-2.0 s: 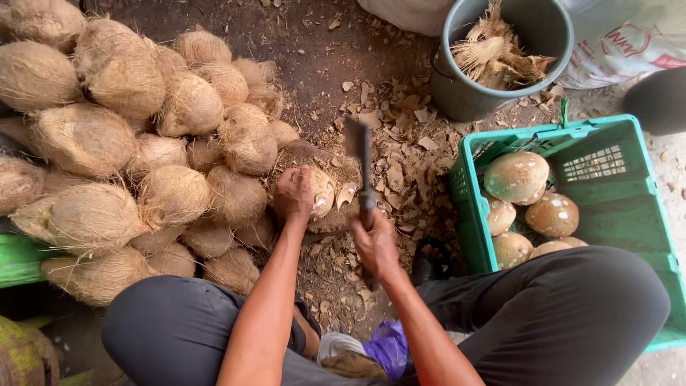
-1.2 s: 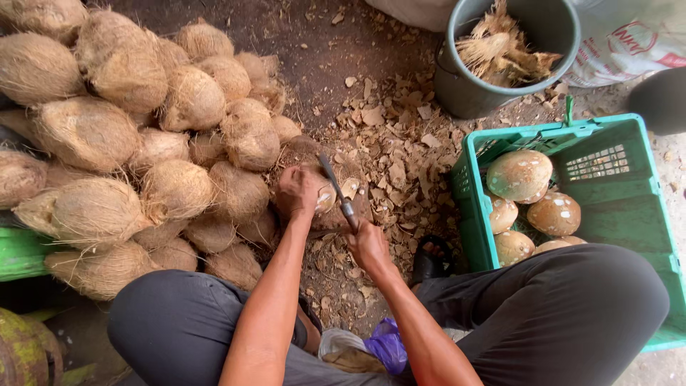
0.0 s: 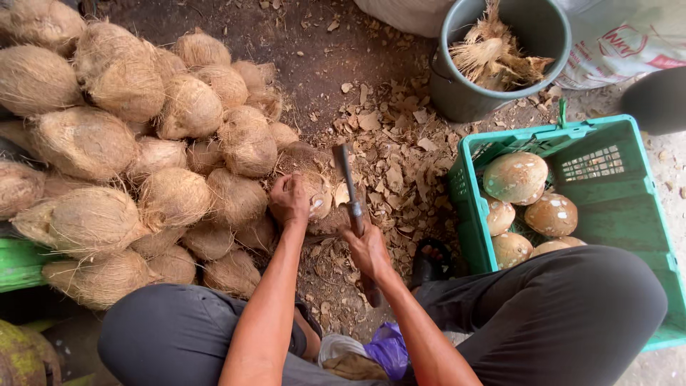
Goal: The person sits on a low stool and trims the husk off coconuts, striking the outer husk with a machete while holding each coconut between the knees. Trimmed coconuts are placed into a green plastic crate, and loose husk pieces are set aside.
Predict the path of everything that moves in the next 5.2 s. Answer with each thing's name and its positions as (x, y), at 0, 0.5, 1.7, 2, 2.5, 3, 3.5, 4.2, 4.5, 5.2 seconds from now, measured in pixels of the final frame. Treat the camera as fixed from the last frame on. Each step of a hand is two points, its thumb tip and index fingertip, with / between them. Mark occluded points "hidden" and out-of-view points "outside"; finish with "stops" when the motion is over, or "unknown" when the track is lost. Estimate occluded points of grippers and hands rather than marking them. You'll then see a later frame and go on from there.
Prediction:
machete with wooden handle: (354, 209) (411, 189) (345, 211) (366, 195) (350, 211) (346, 216) (370, 194) (351, 211) (358, 205) (354, 206)
left hand: (295, 171)/(294, 177) (299, 169)/(299, 175) (299, 174)/(297, 185) (302, 175)/(296, 184) (297, 177)/(295, 183) (314, 176)/(284, 179) (299, 168)/(295, 174) (298, 167)/(298, 173) (303, 170)/(301, 174) (303, 174)/(302, 179)
right hand: (343, 226)/(351, 239) (392, 205)/(398, 218) (341, 234)/(346, 245) (351, 219)/(352, 225) (346, 235)/(351, 244) (337, 237)/(351, 245) (357, 216)/(364, 227) (345, 230)/(348, 239) (350, 222)/(348, 228) (344, 225)/(348, 236)

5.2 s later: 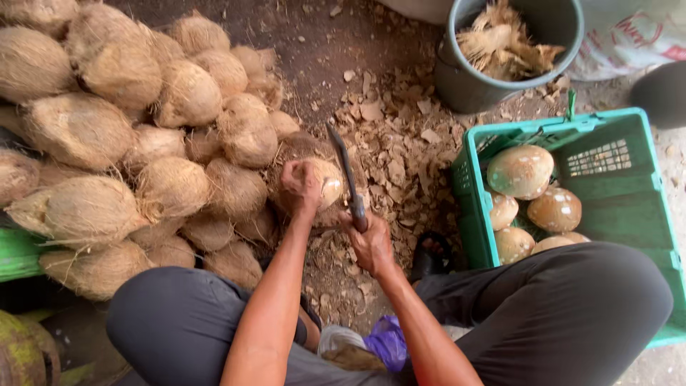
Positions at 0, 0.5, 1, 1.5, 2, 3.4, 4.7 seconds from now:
machete with wooden handle: (355, 198) (354, 210) (349, 205) (357, 200) (370, 191) (423, 187) (349, 204)
left hand: (304, 165)/(302, 169) (305, 164)/(300, 168) (303, 166)/(300, 170) (303, 166)/(299, 168) (303, 168)/(300, 169) (312, 175)/(291, 161) (299, 157)/(298, 162)
right hand: (345, 217)/(349, 228) (343, 222)/(342, 234) (345, 227)/(346, 237) (348, 214)/(356, 230) (352, 209)/(359, 229) (403, 202)/(410, 211) (340, 225)/(347, 237)

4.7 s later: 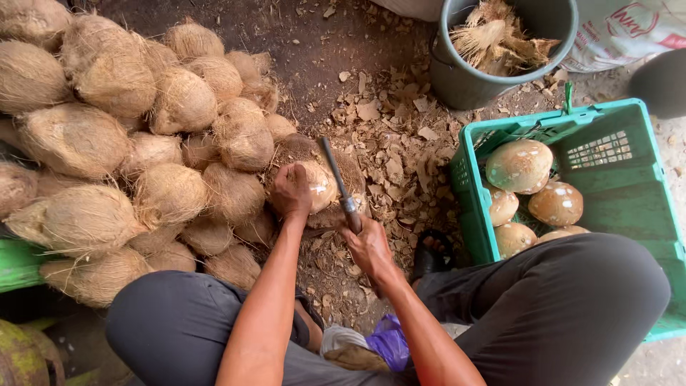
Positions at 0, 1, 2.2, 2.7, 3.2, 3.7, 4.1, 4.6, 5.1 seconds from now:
machete with wooden handle: (348, 204) (351, 197) (355, 212) (360, 198) (373, 190) (354, 211) (349, 210) (357, 195) (354, 207)
right hand: (340, 226)/(347, 237) (341, 218)/(351, 233) (347, 232)/(355, 243) (348, 218)/(360, 232) (351, 214)/(359, 232) (343, 220)/(351, 236) (341, 221)/(347, 237) (344, 214)/(353, 231) (346, 231)/(356, 238)

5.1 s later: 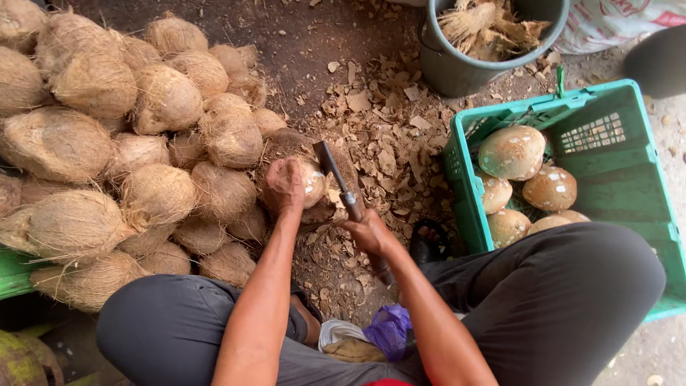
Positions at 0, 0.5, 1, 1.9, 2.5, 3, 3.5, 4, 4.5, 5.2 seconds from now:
machete with wooden handle: (348, 199) (349, 188) (349, 193) (348, 201) (354, 191) (342, 199) (345, 206) (345, 203) (346, 205) (338, 190)
left hand: (290, 160)/(284, 160) (302, 149)/(278, 155) (300, 153)/(279, 168) (286, 158)/(285, 157) (289, 159)/(291, 169) (292, 154)/(293, 166) (290, 150)/(288, 159) (285, 151)/(285, 159) (288, 157)/(292, 171) (283, 154)/(286, 170)
right hand: (342, 223)/(352, 231) (340, 208)/(349, 219) (344, 214)/(353, 226) (339, 224)/(352, 233) (340, 209)/(354, 224) (337, 221)/(346, 230) (336, 222)/(349, 230) (342, 223)/(347, 232) (339, 225)/(346, 233) (339, 216)/(346, 228)

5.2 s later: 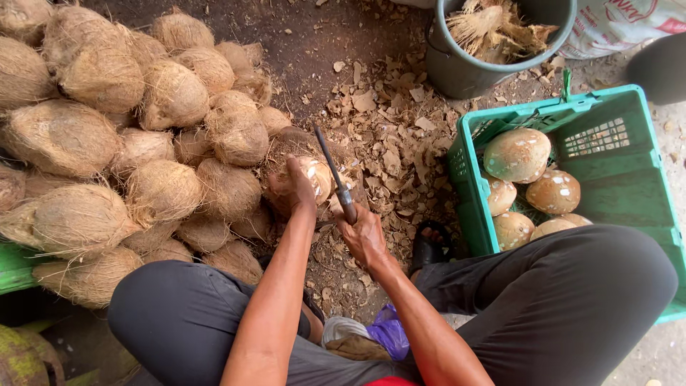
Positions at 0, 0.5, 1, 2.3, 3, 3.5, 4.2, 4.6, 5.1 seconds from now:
machete with wooden handle: (341, 190) (348, 190) (348, 196) (345, 200) (370, 179) (363, 185) (346, 207) (351, 194) (348, 197)
left hand: (287, 153)/(289, 169) (292, 158)/(292, 179) (289, 156)/(291, 174) (300, 153)/(293, 166) (299, 157)/(299, 162) (298, 159)/(296, 163) (300, 150)/(293, 159) (299, 160)/(287, 154) (294, 155)/(295, 160)

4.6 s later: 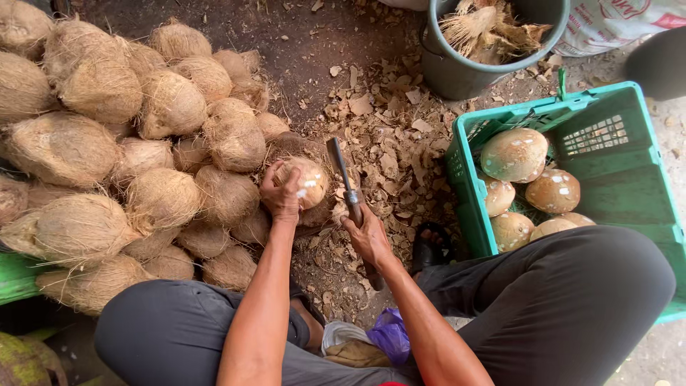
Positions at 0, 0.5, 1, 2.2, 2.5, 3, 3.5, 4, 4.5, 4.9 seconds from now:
machete with wooden handle: (350, 197) (347, 201) (346, 197) (347, 194) (348, 198) (338, 206) (345, 201) (348, 201) (349, 196) (356, 199)
left hand: (298, 165)/(286, 160) (293, 160)/(294, 165) (291, 160)/(292, 167) stops
right hand: (344, 220)/(353, 219) (338, 219)/(350, 230) (338, 217)/(349, 232) (341, 210)/(347, 222) (343, 220)/(354, 229) (344, 216)/(347, 230) (353, 220)/(355, 228) (349, 213)/(353, 224) (349, 215)/(351, 226) (348, 222)/(360, 232)

